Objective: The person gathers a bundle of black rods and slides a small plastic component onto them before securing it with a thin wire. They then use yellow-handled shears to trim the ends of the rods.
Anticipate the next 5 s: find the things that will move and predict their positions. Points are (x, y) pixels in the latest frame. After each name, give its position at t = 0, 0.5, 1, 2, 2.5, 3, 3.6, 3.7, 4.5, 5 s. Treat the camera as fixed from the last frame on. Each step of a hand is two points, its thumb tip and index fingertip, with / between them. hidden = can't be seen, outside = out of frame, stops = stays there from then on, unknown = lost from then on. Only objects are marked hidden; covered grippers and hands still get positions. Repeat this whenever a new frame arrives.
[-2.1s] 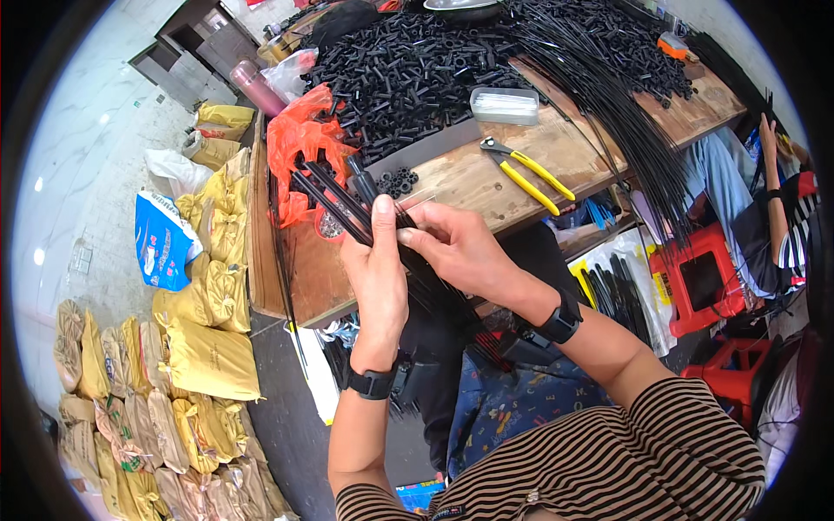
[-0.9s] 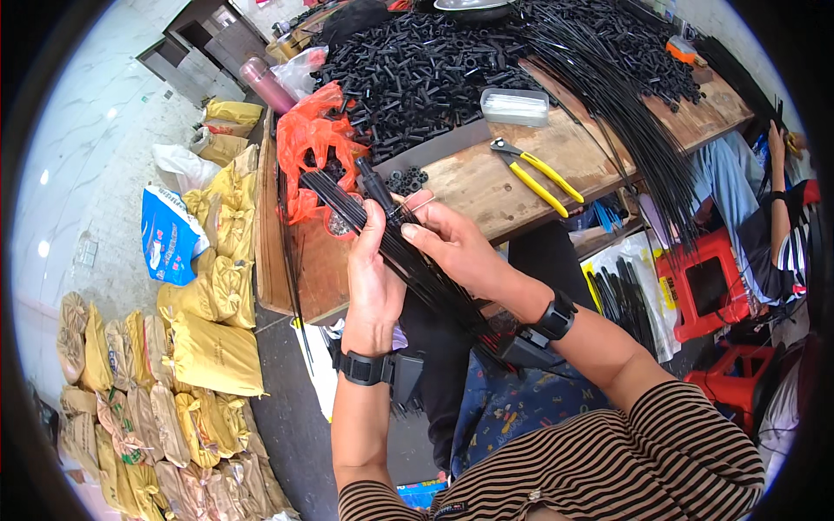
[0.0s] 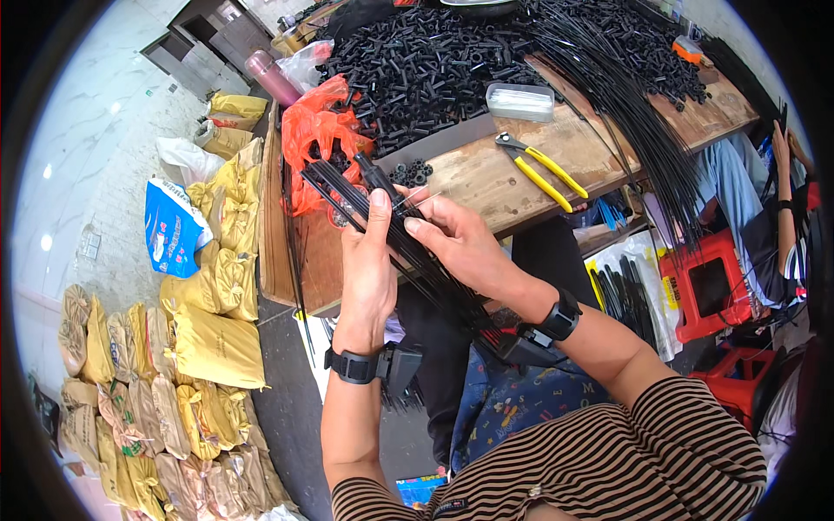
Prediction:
bundle of black rods with plastic hub: (409, 255) (412, 255) (414, 254) (418, 249) (417, 258) (420, 260) (421, 261) (420, 261) (420, 264) (424, 266)
thin metal wire: (409, 199) (414, 202) (412, 201) (415, 199) (418, 202) (419, 206) (422, 210) (420, 210) (421, 219) (425, 219)
left hand: (377, 190)/(403, 191) (383, 193)/(405, 192) (376, 188)/(404, 193) (389, 192)/(402, 190) (390, 195)/(411, 195) (383, 199)/(408, 193) (383, 203)/(407, 196) (381, 204)/(406, 198) (378, 209)/(414, 200) (391, 211)/(422, 201)
right hand: (412, 225)/(411, 230) (413, 224)/(409, 230) (411, 225)/(403, 232) (412, 225)/(412, 234) (412, 233)/(401, 213) (415, 231)/(412, 226) (413, 232)/(405, 230) (414, 231)/(406, 229) (417, 240)/(399, 217) (419, 242)/(424, 238)

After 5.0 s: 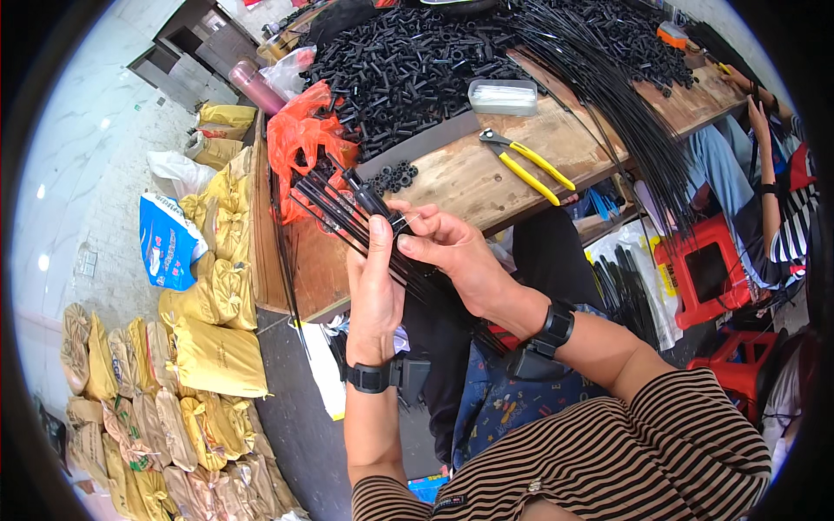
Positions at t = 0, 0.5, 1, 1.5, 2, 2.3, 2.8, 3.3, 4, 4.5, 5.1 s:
bundle of black rods with plastic hub: (409, 268) (403, 279) (400, 279) (402, 277) (389, 279) (387, 280) (384, 282) (400, 277) (412, 270) stops
thin metal wire: (408, 221) (401, 237) (390, 242) (389, 245) (374, 262) (371, 264) (370, 266) (393, 237) (410, 226) (411, 229) (419, 228)
left hand: (372, 215)/(403, 203) (358, 228)/(394, 216) (363, 236)/(391, 218) (355, 228)/(389, 218) (324, 243)/(373, 239) (323, 246)/(370, 245) (324, 250)/(372, 248) (353, 231)/(379, 221) (381, 215)/(398, 215) (380, 212)/(397, 218) (382, 215)/(404, 212)
right hand: (404, 244)/(409, 240) (417, 256)/(401, 253) (416, 265)/(417, 267) (408, 269)/(417, 247) (386, 290)/(402, 261) (380, 292)/(396, 262) (380, 293)/(398, 260) (400, 255)/(421, 239) (443, 226)/(428, 215) (441, 246)/(429, 233) (436, 219)/(439, 219)

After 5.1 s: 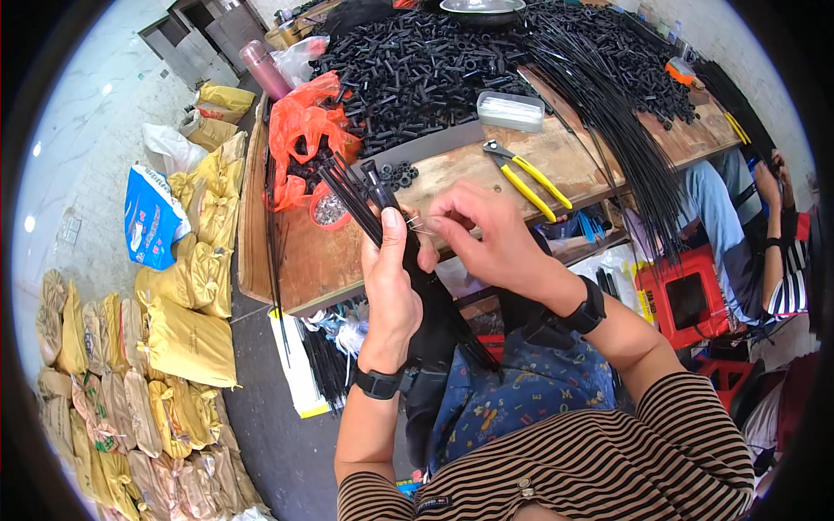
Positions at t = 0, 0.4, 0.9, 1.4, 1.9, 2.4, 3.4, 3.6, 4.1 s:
bundle of black rods with plastic hub: (416, 267) (410, 265) (413, 265) (418, 265) (416, 265) (401, 268) stops
yellow-handled shears: (524, 175) (518, 178) (490, 242) (474, 248) (481, 237) (472, 247) (466, 260) (457, 220) (462, 231)
thin metal wire: (421, 228) (409, 221) (408, 220) (413, 215) (412, 215) (400, 225) (391, 226) stops
left hand: (387, 210)/(407, 210) (379, 204)/(397, 207) (381, 198)/(399, 203) (388, 193)/(406, 202) (385, 197)/(409, 202) (375, 209)/(402, 213) (360, 210)/(396, 218) stops
right hand: (439, 221)/(441, 221) (495, 177)/(498, 162) (469, 246)/(479, 250) (466, 248)/(450, 209) (478, 234)/(447, 202) (473, 268)/(459, 223) (486, 294)/(471, 265) (489, 242)/(460, 194) (499, 259)/(472, 197)

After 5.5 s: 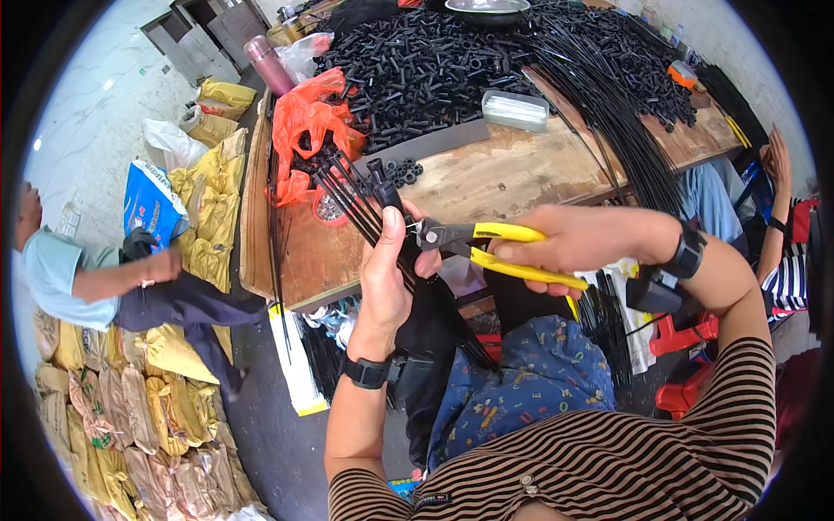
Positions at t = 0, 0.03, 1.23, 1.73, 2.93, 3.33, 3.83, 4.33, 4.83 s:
yellow-handled shears: (493, 247) (493, 248) (487, 234) (483, 241) (492, 237) (478, 202) (488, 270) (478, 277) (474, 278)
left hand: (382, 208)/(418, 216) (382, 209)/(418, 217) (406, 207)/(419, 214) (403, 208)/(422, 216) (380, 209)/(413, 209) (388, 208)/(404, 214) (381, 221)/(411, 216) (397, 216)/(415, 204) (372, 203)/(407, 228)
right hand: (499, 255)/(517, 276) (502, 256)/(521, 273) (498, 247)/(479, 222) (494, 249)/(469, 227) (526, 279)/(488, 233) (521, 223)/(489, 185) (517, 271)/(485, 311) (492, 284)/(468, 323) (499, 343)/(498, 337)

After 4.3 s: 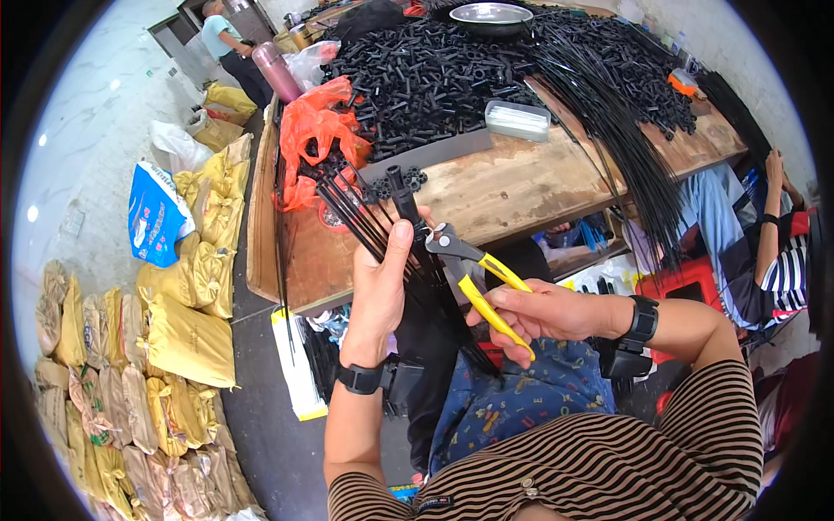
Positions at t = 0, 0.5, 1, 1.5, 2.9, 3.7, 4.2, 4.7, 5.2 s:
yellow-handled shears: (482, 283) (479, 283) (477, 253) (457, 232) (469, 262) (470, 241) (474, 266) (481, 272) (485, 272)
left hand: (405, 222)/(422, 211) (381, 209)/(414, 233) (355, 212)/(406, 224) (355, 213)/(394, 222) (347, 220)/(409, 225) (361, 214)/(412, 223) (361, 213)/(420, 227) (366, 218)/(428, 233) (379, 216)/(431, 234)
right hand: (496, 289)/(473, 327) (502, 346)/(502, 341) (515, 271)/(497, 237) (511, 257)/(487, 205) (503, 242)/(479, 267) (510, 263)/(492, 214) (500, 253)/(473, 279) (506, 258)/(477, 292) (510, 262)/(490, 310)

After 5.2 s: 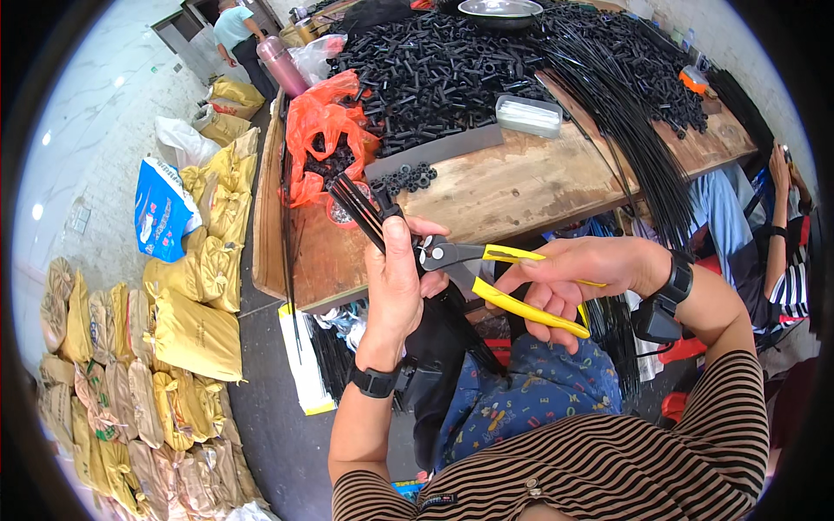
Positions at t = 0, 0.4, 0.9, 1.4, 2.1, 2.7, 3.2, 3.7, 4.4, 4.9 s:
bundle of black rods with plastic hub: (420, 276) (414, 279) (370, 296) (363, 297) (362, 293) (388, 281) (395, 280) stops
yellow-handled shears: (495, 274) (485, 276) (443, 195) (346, 189) (353, 179) (397, 193) (410, 193) (403, 204) (451, 251) (449, 232)
left hand: (387, 215)/(440, 233) (376, 220)/(427, 233) (307, 245)/(352, 262) (306, 245)/(347, 260) (311, 245)/(351, 258) (335, 223)/(374, 226) (341, 219)/(388, 223) (342, 219)/(392, 228) (340, 219)/(394, 234) (355, 215)/(398, 237)
right hand: (521, 264)/(499, 311) (504, 277)/(492, 317) (445, 235)/(444, 214) (364, 198)/(358, 186) (352, 210)/(359, 203) (373, 231)/(382, 227) (389, 234)/(395, 232) (391, 235)/(394, 209) (440, 253)/(471, 273) (444, 250)/(487, 242)

